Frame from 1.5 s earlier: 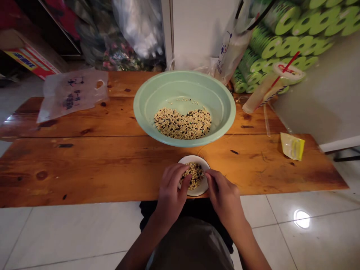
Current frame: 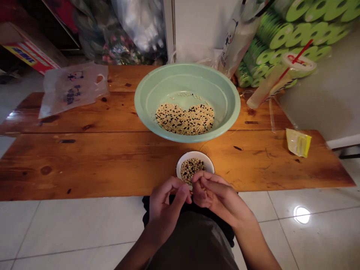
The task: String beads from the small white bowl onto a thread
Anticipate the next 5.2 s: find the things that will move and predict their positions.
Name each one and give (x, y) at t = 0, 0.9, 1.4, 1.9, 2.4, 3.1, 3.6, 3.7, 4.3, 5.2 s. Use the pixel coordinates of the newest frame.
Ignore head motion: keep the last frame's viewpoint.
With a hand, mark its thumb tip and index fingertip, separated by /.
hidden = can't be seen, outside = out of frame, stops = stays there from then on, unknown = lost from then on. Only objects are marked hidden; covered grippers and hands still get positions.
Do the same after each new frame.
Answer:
thin thread strung with beads: (195, 191) (202, 178) (207, 181) (212, 185) (208, 187) (213, 186) (210, 176) (211, 176) (209, 176) (244, 223)
right hand: (201, 179)/(194, 181) (202, 177)/(195, 175) (205, 179)/(201, 181) (207, 185)/(205, 182) (211, 185)/(209, 184) (206, 187)/(203, 184) (205, 174)/(202, 176) (205, 174)/(203, 178) (204, 174)/(201, 177) (246, 220)/(233, 221)

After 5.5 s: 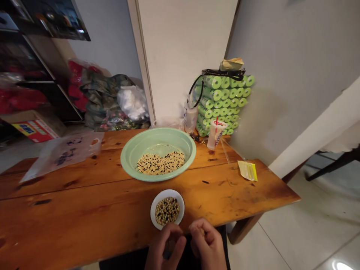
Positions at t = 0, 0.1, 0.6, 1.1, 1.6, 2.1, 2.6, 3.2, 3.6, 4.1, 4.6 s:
thin thread strung with beads: (197, 231) (194, 228) (183, 213) (169, 211) (167, 202) (165, 203) (166, 207) (169, 205) (174, 202) (174, 206) (168, 210)
right hand: (192, 225)/(191, 239) (185, 220)/(185, 235) (176, 206)/(177, 219) (171, 206)/(163, 203) (168, 193)/(166, 194) (166, 199)/(164, 200) (168, 203)/(165, 203) (169, 201)/(168, 205) (176, 201)/(175, 205) (173, 200)/(171, 205) (171, 206)/(165, 201)

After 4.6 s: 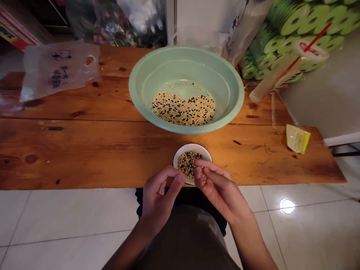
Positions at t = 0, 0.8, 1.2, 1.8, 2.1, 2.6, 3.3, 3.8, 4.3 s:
thin thread strung with beads: (201, 175) (204, 180) (205, 179) (209, 178) (209, 178) (208, 180) (202, 180) (210, 175) (204, 165)
left hand: (182, 176)/(185, 183) (183, 187)/(190, 191) (185, 182)/(190, 188) (186, 181)/(189, 186) (185, 182)/(188, 188) (184, 181)/(186, 187) (184, 179)/(185, 184) (190, 173)/(191, 178) (189, 169)/(191, 163)
right hand: (204, 169)/(197, 163) (205, 179)/(204, 180) (204, 178)/(200, 179) (205, 175)/(202, 176) (204, 175)/(202, 175) (203, 179)/(201, 178) (200, 179)/(197, 181) (203, 174)/(201, 174) (206, 168)/(202, 168)

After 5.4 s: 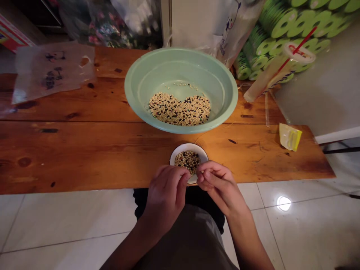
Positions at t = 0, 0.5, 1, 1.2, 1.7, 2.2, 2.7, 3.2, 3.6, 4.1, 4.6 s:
thin thread strung with beads: (201, 173) (208, 173) (208, 176) (208, 176) (202, 176) (201, 161) (194, 159) (188, 164) (192, 173) (193, 176) (198, 182)
left hand: (185, 175)/(189, 179) (184, 175)/(187, 177) (183, 175)/(185, 178) (184, 178)/(187, 179) (187, 178)/(190, 181) (179, 165)/(184, 162) (166, 166)/(171, 163) (174, 167)/(178, 162) (179, 171)/(182, 175) (185, 177)/(187, 181) (186, 183)/(187, 188)
right hand: (202, 172)/(199, 171) (201, 174)/(197, 171) (201, 176)/(197, 174) (201, 175)/(197, 174) (194, 179)/(193, 175) (205, 164)/(200, 163) (200, 164)/(196, 164) (194, 166)/(191, 170) (193, 174)/(190, 178) (191, 175)/(190, 183) (202, 171)/(203, 177)

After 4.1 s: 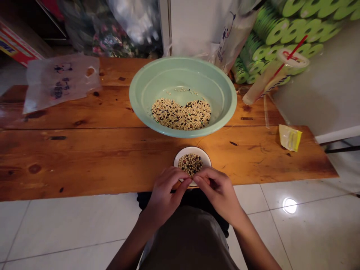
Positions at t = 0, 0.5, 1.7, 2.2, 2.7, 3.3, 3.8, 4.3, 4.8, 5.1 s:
thin thread strung with beads: (197, 178) (202, 184) (206, 179) (201, 169) (203, 169) (203, 170) (206, 176) stops
left hand: (189, 179)/(191, 183) (190, 185)/(192, 190) (194, 180)/(195, 184) (186, 172)/(190, 168) (186, 170)/(188, 165) (187, 172)/(190, 168) (192, 177)/(193, 180) (192, 179)/(193, 184) stops
right hand: (194, 178)/(194, 186) (206, 174)/(206, 179) (200, 176)/(200, 178) (203, 171)/(200, 171) (205, 170)/(200, 171) (206, 171)/(202, 172) (201, 175)/(199, 178) (201, 179)/(200, 177) stops

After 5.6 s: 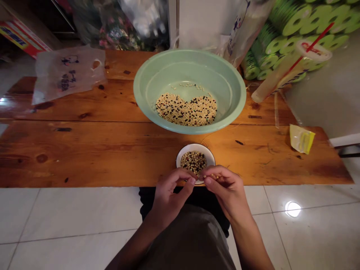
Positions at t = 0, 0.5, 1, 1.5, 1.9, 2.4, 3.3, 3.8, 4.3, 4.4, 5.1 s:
thin thread strung with beads: (210, 177) (208, 177) (211, 175) (207, 174) (210, 175) (210, 177) (207, 180) stops
left hand: (193, 180)/(195, 184) (194, 179)/(196, 183) (196, 178)/(199, 178) (196, 175)/(198, 176) (191, 174)/(193, 183) (199, 184)/(204, 188) (198, 186)/(201, 192) (197, 187)/(201, 194) (199, 188)/(201, 195) (197, 188)/(201, 195) (197, 185)/(201, 191)
right hand: (204, 179)/(204, 175) (201, 181)/(202, 175) (204, 173)/(200, 173) (203, 173)/(197, 171) (215, 171)/(210, 168) (215, 176)/(211, 173) (212, 175)/(208, 175) (209, 178)/(205, 176) (211, 179)/(206, 180) (211, 179)/(207, 180) (208, 181)/(204, 177)

